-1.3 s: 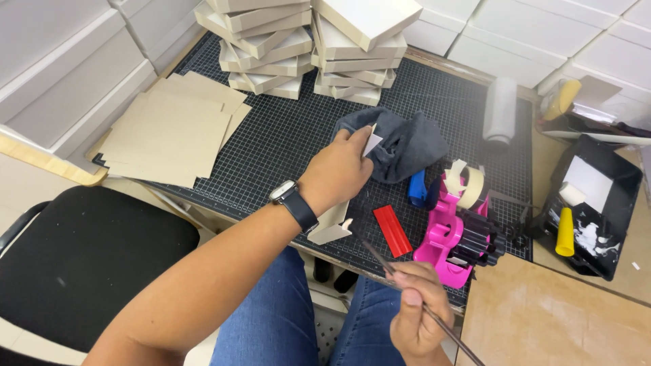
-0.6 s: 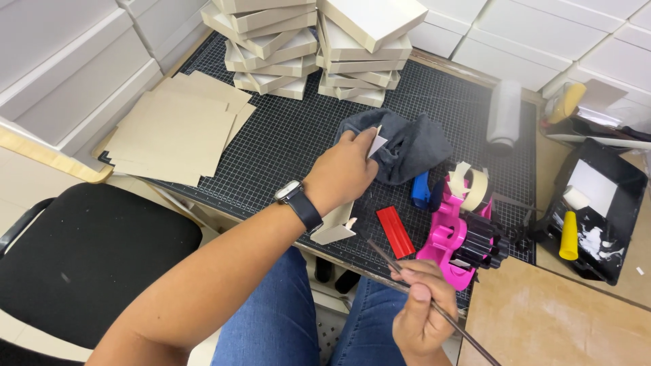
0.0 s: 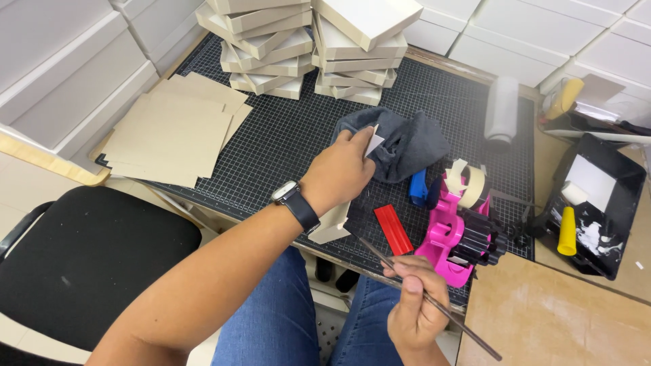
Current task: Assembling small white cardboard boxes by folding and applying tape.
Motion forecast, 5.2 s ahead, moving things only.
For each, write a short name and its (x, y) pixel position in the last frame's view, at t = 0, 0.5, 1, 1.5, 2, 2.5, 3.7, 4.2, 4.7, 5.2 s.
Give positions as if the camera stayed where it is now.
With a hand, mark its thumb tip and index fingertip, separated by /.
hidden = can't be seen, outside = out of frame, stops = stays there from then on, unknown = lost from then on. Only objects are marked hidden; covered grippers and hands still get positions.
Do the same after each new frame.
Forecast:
small white cardboard box: (341, 198) (340, 198) (341, 197) (343, 194) (348, 183) (344, 195) (337, 185) (331, 189) (317, 195) (326, 186)
thin brown glue brush: (425, 297) (414, 304) (412, 306) (628, 333) (593, 275) (594, 265) stops
left hand: (366, 160)/(372, 128) (367, 160)/(372, 129) (367, 159)/(371, 128) (363, 162)/(373, 129) (361, 160)/(367, 132) (367, 162)/(372, 129) (354, 158)/(358, 130) (336, 182)/(359, 178) (358, 195)/(371, 197) (368, 216)/(380, 196)
right hand: (412, 279)/(401, 270) (405, 296)/(395, 281) (412, 312)/(403, 294) (629, 309)/(620, 310) (588, 265)/(589, 260) (357, 263)/(365, 231) (373, 133)/(392, 104) (363, 213)/(381, 177) (363, 223)/(373, 203) (360, 224)/(376, 205)

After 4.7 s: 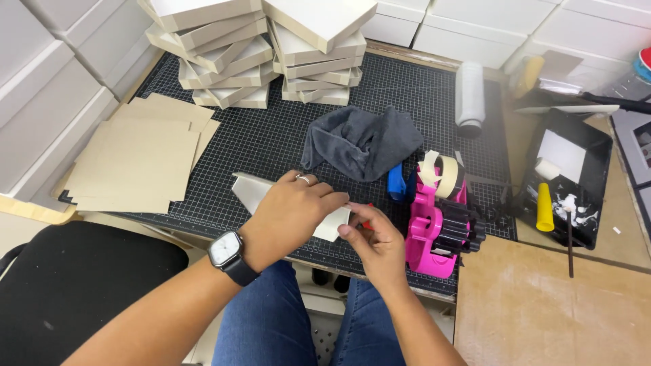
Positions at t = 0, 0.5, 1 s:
small white cardboard box: (290, 206) (297, 197) (300, 195)
left hand: (330, 202)/(345, 201) (343, 222)/(352, 200) (340, 225)/(358, 195)

